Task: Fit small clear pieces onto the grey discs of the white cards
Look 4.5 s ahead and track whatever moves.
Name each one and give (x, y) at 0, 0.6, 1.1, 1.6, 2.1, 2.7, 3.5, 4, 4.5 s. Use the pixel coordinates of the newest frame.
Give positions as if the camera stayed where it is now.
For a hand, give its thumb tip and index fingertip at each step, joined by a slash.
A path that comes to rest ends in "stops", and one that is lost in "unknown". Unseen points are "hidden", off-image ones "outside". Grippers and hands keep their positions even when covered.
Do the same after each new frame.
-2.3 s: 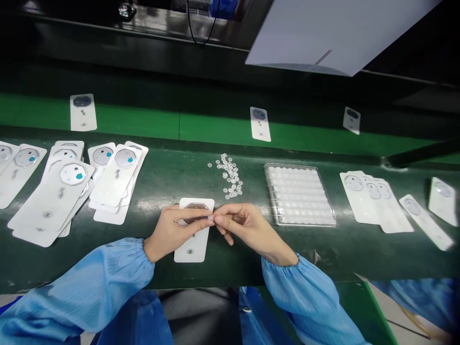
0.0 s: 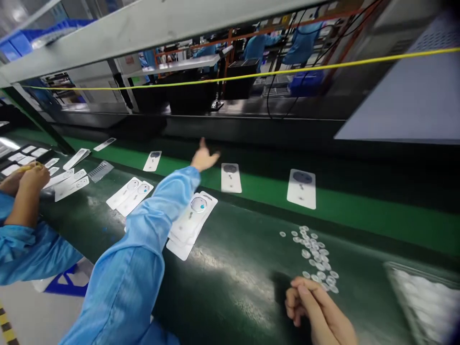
white card with grey disc: (152, 161) hidden hidden (209, 179) (256, 284) (249, 297) (252, 305) (251, 299) (246, 294)

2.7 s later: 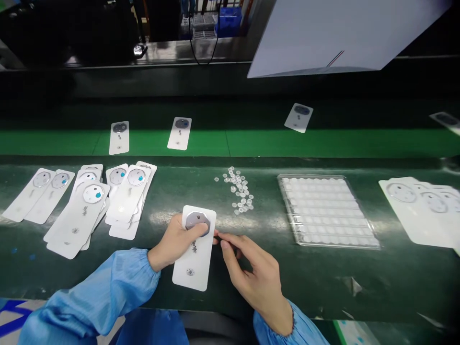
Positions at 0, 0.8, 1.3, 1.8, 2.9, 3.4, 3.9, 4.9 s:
white card with grey disc: (194, 247) (194, 251) (193, 245) (206, 241) (190, 237) (193, 238) (189, 238) (168, 242)
left hand: (211, 226)/(209, 232) (205, 239)/(204, 241) (210, 231)/(212, 230) (212, 226)/(212, 217) (212, 232)/(218, 226) (214, 234)/(198, 192) (214, 233)/(186, 190) (196, 204)/(196, 195)
right hand: (225, 244)/(216, 236) (214, 230)/(210, 230) (247, 233)/(243, 240) (336, 272)/(318, 260) (210, 228)/(213, 237) (212, 226)/(210, 233) (208, 226)/(208, 234) (236, 217)/(223, 220)

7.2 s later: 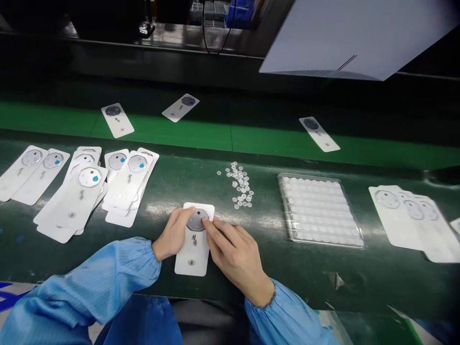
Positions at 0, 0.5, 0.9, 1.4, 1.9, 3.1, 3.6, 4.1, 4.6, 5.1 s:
white card with grey disc: (194, 240) (193, 238) (194, 240) (193, 240) (203, 237) (207, 241) (202, 251) (202, 251) (202, 251) (205, 242)
left hand: (193, 207)/(196, 217) (195, 206)/(200, 221) (196, 207)/(197, 222) (193, 203)/(201, 217) (201, 202)/(211, 210) (205, 210)/(209, 200) (223, 244)/(230, 233) (224, 244)/(228, 241) (224, 244)/(228, 237) (215, 237)/(215, 199)
right hand: (210, 231)/(200, 221) (210, 230)/(199, 224) (210, 223)/(201, 218) (219, 218)/(215, 221) (406, 344)/(392, 333) (239, 271)/(231, 273) (223, 238)/(238, 232) (226, 240)/(224, 255) (225, 239)/(221, 246) (221, 234)/(219, 241)

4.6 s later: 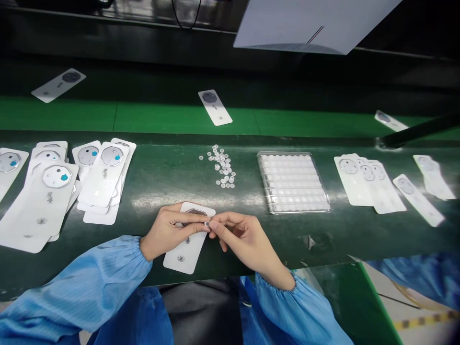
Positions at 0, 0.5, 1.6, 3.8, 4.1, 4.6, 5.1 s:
white card with grey disc: (188, 239) (190, 226) (190, 227) (110, 105) stops
white card with grey disc: (59, 85) (59, 85) (59, 85) (181, 209) (190, 212) stops
small clear round piece: (207, 224) (204, 219) (201, 212) hidden hidden hidden hidden
left hand: (209, 228)/(212, 221) (201, 222)/(197, 185) (200, 212)/(186, 176) (192, 208)/(191, 182) (221, 234)/(232, 228) (231, 254)/(240, 256) (226, 259)/(229, 278)
right hand: (209, 223)/(207, 231) (206, 219)/(205, 226) (202, 210)/(198, 208) (234, 215)/(226, 221) (234, 231)/(229, 243) (236, 250)/(233, 256) (233, 267)/(227, 274)

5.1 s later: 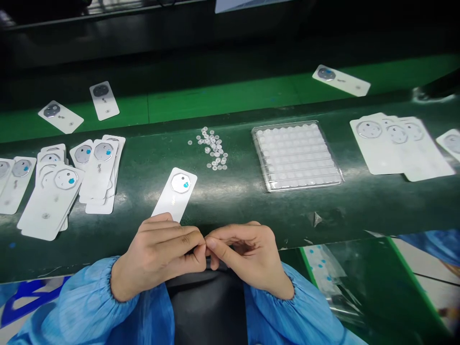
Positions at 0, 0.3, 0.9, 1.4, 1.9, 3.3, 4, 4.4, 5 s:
left hand: (200, 235)/(200, 252) (200, 239)/(200, 256) (187, 227)/(190, 242) (199, 251)/(205, 246) (192, 252)/(198, 245) (189, 260)/(199, 251) (197, 259)/(192, 262) (194, 265)/(191, 262) (188, 262)/(197, 260)
right hand: (205, 242)/(202, 249) (200, 253)/(201, 253) (201, 252)/(201, 259) (201, 253)/(204, 253) (200, 248)/(204, 257) (195, 256)/(200, 264) (189, 266)/(193, 267) (188, 269)/(191, 270) (192, 268)/(197, 270)

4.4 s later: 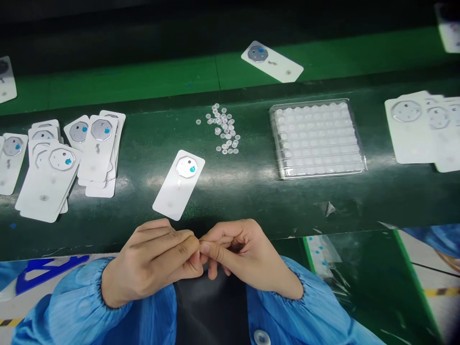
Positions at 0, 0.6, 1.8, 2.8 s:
left hand: (202, 253)/(200, 250) (196, 250)/(207, 249) (198, 247)/(209, 250) (189, 249)/(190, 272)
right hand: (196, 258)/(199, 257) (201, 257)/(205, 258) (201, 241)/(200, 250) (200, 246)/(195, 254)

